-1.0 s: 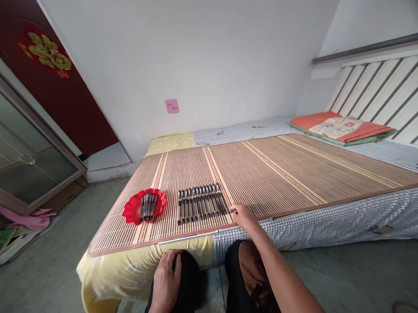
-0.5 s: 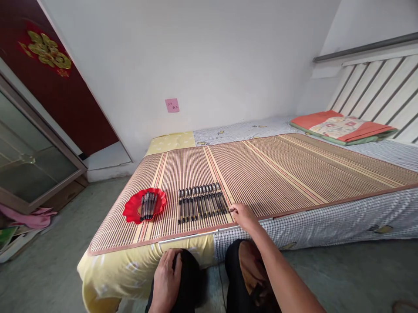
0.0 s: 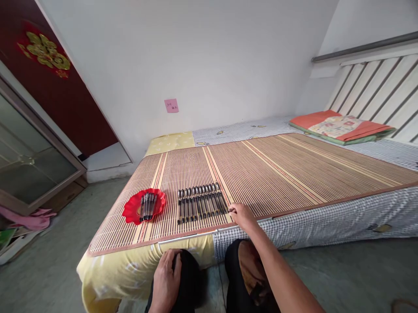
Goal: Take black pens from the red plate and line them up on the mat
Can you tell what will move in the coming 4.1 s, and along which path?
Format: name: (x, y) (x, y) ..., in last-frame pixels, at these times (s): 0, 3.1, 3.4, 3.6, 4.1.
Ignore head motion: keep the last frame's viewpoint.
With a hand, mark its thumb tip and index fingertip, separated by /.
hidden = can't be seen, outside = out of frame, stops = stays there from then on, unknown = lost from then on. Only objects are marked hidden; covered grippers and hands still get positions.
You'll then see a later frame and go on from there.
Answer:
black pen: hidden (137, 197) (165, 224) (183, 236) (203, 251)
clear and black pen cap: hidden (139, 189) (167, 210) (185, 226) (209, 239)
left hand: (180, 254)/(183, 254) (141, 194)/(139, 197) (166, 225)/(164, 227) (184, 241)/(183, 243) (204, 254)/(201, 264)

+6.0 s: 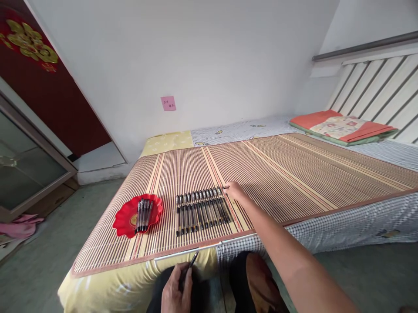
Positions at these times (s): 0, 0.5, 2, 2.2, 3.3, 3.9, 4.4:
black pen: (191, 263) (191, 264) (189, 262) (191, 265) (208, 309) outside outside
left hand: (190, 270)/(190, 267) (191, 272)/(191, 268) (189, 269)/(190, 265) (191, 276)/(192, 271) outside/(210, 308) (214, 307)/outside (213, 303)/outside
right hand: (224, 191)/(224, 191) (223, 191)/(222, 190) (218, 207)/(216, 210) (198, 261)/(198, 261) (209, 294)/(203, 292) (212, 290)/(205, 290) (214, 285)/(207, 286)

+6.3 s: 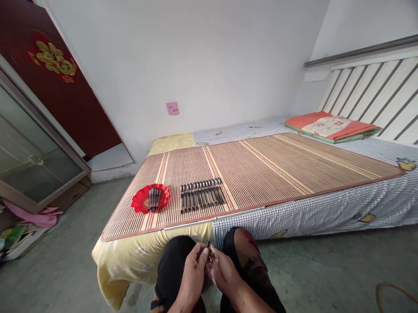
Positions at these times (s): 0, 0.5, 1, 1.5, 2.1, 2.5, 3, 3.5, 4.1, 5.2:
black pen: (207, 252) (206, 251) (200, 246) (196, 246) (202, 251) (202, 251) (201, 249) (203, 252) (198, 249) (204, 246)
thin pen refill: hidden hidden (223, 233) (217, 238) (215, 241) (215, 245) (214, 242) (214, 244) (211, 244) hidden

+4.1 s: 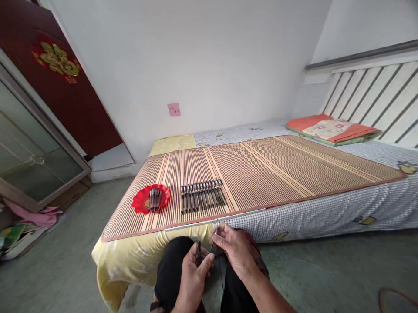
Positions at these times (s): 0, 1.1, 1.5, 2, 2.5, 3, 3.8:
black pen: (199, 250) (205, 247) (210, 247) (233, 200) (226, 197) stops
left hand: (215, 252)/(208, 259) (212, 249)/(213, 254) (214, 251)/(216, 261) (181, 245)/(182, 243) stops
right hand: (213, 233)/(214, 234) (209, 234)/(212, 237) (206, 241)/(211, 242) (228, 186)/(231, 187) (224, 186)/(225, 186) (228, 192)/(227, 190) (226, 192)/(226, 193)

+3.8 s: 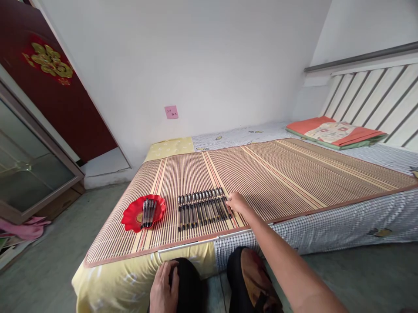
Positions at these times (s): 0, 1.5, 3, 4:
right hand: (228, 203)/(228, 204) (230, 206)/(229, 205) (230, 204)/(230, 207) outside

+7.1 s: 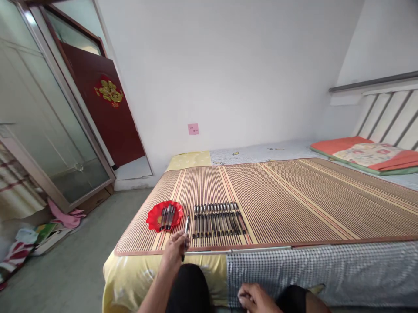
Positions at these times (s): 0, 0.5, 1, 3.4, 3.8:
black pen: (185, 237) (231, 271) (231, 278) hidden (199, 254)
clear and black pen cap: (187, 223) (234, 258) (266, 233) (242, 205) (241, 205)
left hand: (190, 230)/(187, 232) (231, 278)/(227, 283) (233, 279)/(227, 294) unknown
right hand: (237, 292)/(241, 302) (230, 261)/(231, 265) (261, 231)/(257, 236) (240, 205)/(240, 206) (241, 204)/(240, 206)

